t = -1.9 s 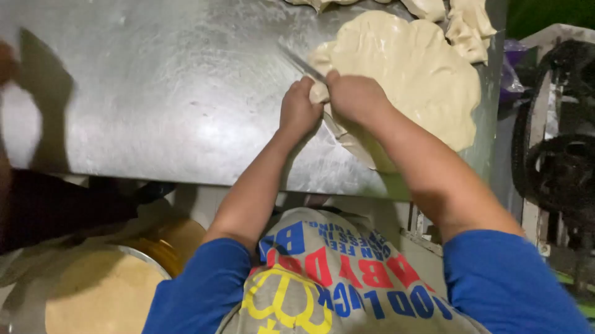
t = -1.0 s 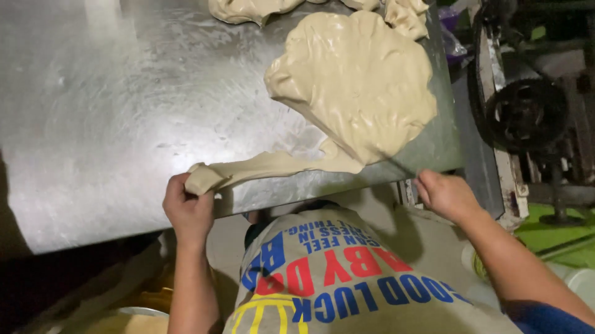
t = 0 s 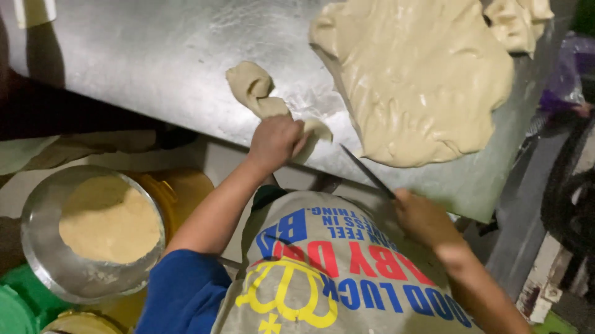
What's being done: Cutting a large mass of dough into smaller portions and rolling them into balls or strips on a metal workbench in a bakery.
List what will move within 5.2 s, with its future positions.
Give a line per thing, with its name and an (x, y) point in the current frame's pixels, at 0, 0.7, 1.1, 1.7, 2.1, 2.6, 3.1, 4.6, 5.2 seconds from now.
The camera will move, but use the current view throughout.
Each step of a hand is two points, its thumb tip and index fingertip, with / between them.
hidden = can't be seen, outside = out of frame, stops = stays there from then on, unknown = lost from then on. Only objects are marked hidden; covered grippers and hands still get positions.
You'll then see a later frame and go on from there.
steel kitchen knife: (379, 183) (417, 90) stops
long strip of pale dough: (273, 109) (261, 105) (247, 58) (247, 81) (240, 72) (235, 67) (231, 93) (149, 84) (175, 88)
small dough piece: hidden hidden hidden hidden hidden hidden hidden (226, 43) outside
left hand: (308, 135)/(296, 133) (254, 115)/(244, 99) (234, 60)/(208, 18) (263, 111)/(236, 62) (250, 109)/(228, 58) (218, 52)/(214, 40) (282, 119)/(277, 77) (85, 15)/(106, 45) (171, 46)/(127, 8)
right hand: (390, 203)/(397, 209) (260, 112)/(266, 95) (227, 38)/(252, 9) (242, 85)/(247, 49) (241, 85)/(253, 53) (244, 52)/(264, 29) (303, 101)/(303, 90) (206, 44)/outside (156, 10)/(155, 19)

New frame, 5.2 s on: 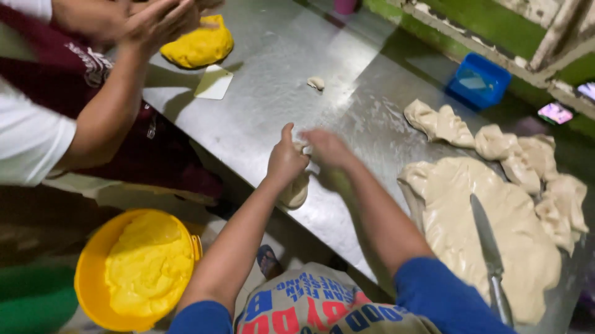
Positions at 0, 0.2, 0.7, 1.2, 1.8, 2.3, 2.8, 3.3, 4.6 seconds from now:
long strip of pale dough: (295, 186) (301, 188) (302, 176) (312, 192) (304, 194) (304, 195) (306, 185) (281, 173) (268, 177)
small dough piece: hidden (308, 153) hidden hidden (329, 130) stops
small dough piece: hidden hidden hidden hidden (318, 171) (322, 139) (326, 106) stops
small dough piece: hidden hidden hidden hidden hidden hidden (312, 155) (297, 219) (313, 106)
left hand: (309, 159)/(292, 127) (317, 164)/(301, 139) (330, 170)/(323, 178) (334, 199)/(310, 179) (324, 187)/(320, 175) (304, 164)/(300, 170) (324, 177)/(323, 164) (283, 160)/(278, 159) (291, 167)/(292, 125)
right hand: (310, 135)/(299, 136) (316, 153)/(311, 151) (326, 158)/(329, 172) (335, 180)/(341, 187) (324, 173)/(319, 166) (342, 219)/(336, 215) (319, 158)/(311, 153) (285, 236)/(283, 228) (281, 147)/(282, 140)

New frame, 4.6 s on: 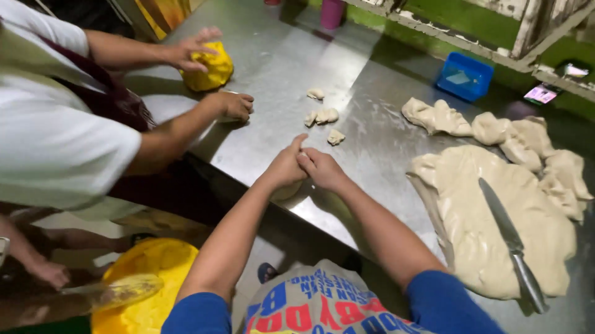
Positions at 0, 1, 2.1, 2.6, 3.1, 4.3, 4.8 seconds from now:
long strip of pale dough: (288, 187) (311, 168) hidden (315, 163) hidden (314, 177) (326, 173)
left hand: (310, 175)/(306, 135) (323, 170)/(314, 161) (330, 170)/(325, 175) (329, 172)/(312, 151) (328, 178)/(326, 176) (327, 169)/(321, 171) (342, 186)/(341, 179)
right hand: (298, 157)/(296, 151) (316, 155)/(311, 150) (320, 150)/(321, 164) (317, 164)/(311, 156) (312, 153)/(325, 172) (340, 197)/(348, 210) (338, 170)/(334, 169)

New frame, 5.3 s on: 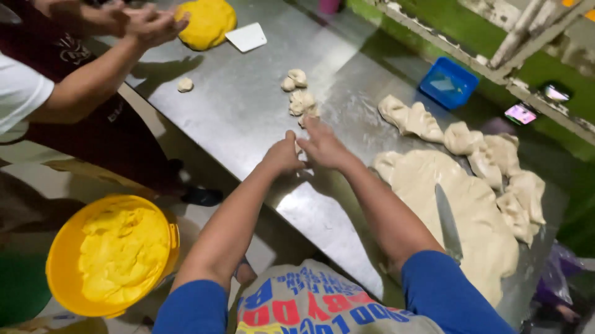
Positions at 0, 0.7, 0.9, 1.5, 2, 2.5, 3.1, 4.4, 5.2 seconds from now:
long strip of pale dough: (297, 153) (289, 165) (287, 168) (299, 153) hidden hidden hidden (206, 217) (290, 203)
elongated chunk of pale dough: (394, 111) (394, 111) (394, 111) (394, 111) (394, 111) (394, 111) (394, 111) (397, 98) (309, 174)
small dough piece: hidden hidden (343, 67) (380, 52) stops
left hand: (309, 166)/(296, 143) (298, 178)/(284, 154) (299, 181)/(298, 162) (308, 165)/(297, 131) (287, 158)/(284, 162) (290, 167)/(290, 162) (300, 153)/(291, 127) (220, 213)/(208, 223) (303, 193)/(311, 177)
right hand: (298, 142)/(305, 121) (292, 158)/(297, 139) (294, 159)/(288, 154) (299, 156)/(295, 148) (291, 175)/(295, 184) (287, 148)/(283, 143) (290, 143)/(286, 137) (398, 93)/(405, 97) (288, 190)/(300, 166)

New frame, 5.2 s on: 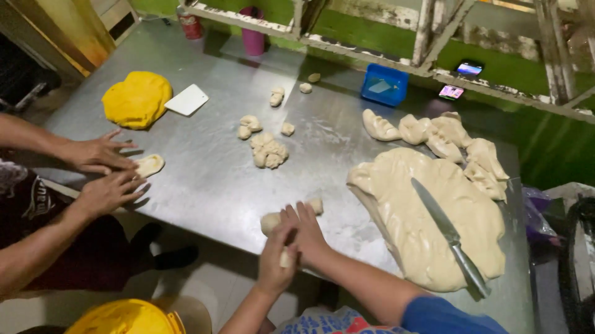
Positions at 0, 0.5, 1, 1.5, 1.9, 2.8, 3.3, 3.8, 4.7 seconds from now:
elongated chunk of pale dough: (291, 215) (286, 206) (288, 201) (292, 220) (288, 231) (274, 215) (264, 212) (258, 211) (246, 210)
left hand: (294, 243)/(295, 224) (294, 202)/(289, 181) (269, 178)/(250, 161) (319, 234)/(316, 216) (332, 245)/(320, 202) (291, 193)/(269, 189) (296, 186)/(293, 183) (303, 170)/(303, 150) (284, 165)/(270, 143)
right hand: (277, 240)/(280, 211) (291, 192)/(298, 178) (300, 177)/(313, 159) (335, 222)/(329, 212) (322, 234)/(321, 228) (280, 185)/(277, 163) (292, 173)/(297, 172) (291, 164)/(300, 170) (279, 161)/(276, 158)

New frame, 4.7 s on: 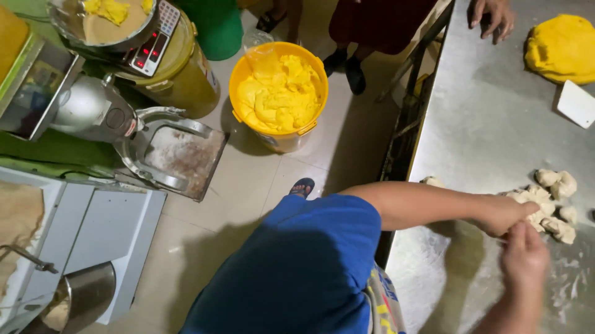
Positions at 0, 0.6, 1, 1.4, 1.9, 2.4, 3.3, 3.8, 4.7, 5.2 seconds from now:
elongated chunk of pale dough: (433, 184) (461, 204) (481, 219) (422, 210) (524, 234) (513, 237) (491, 241) (442, 220) hidden hidden
left hand: (508, 229)/(537, 209) (483, 222)/(493, 221) (468, 234)/(471, 223) (468, 216)/(459, 216) (490, 259)/(488, 254) (476, 226)/(487, 223) (495, 264)/(508, 238) (477, 226)/(471, 216) (478, 215)/(465, 202) (472, 235)/(459, 230)
right hand: (520, 223)/(517, 219) (489, 252)/(502, 251) (495, 229)/(499, 218) (451, 264)/(438, 258) (524, 234)/(496, 244) (493, 244)/(499, 226) (498, 241)/(509, 233) (487, 229)/(461, 243) (496, 231)/(485, 221) (505, 225)/(474, 236)

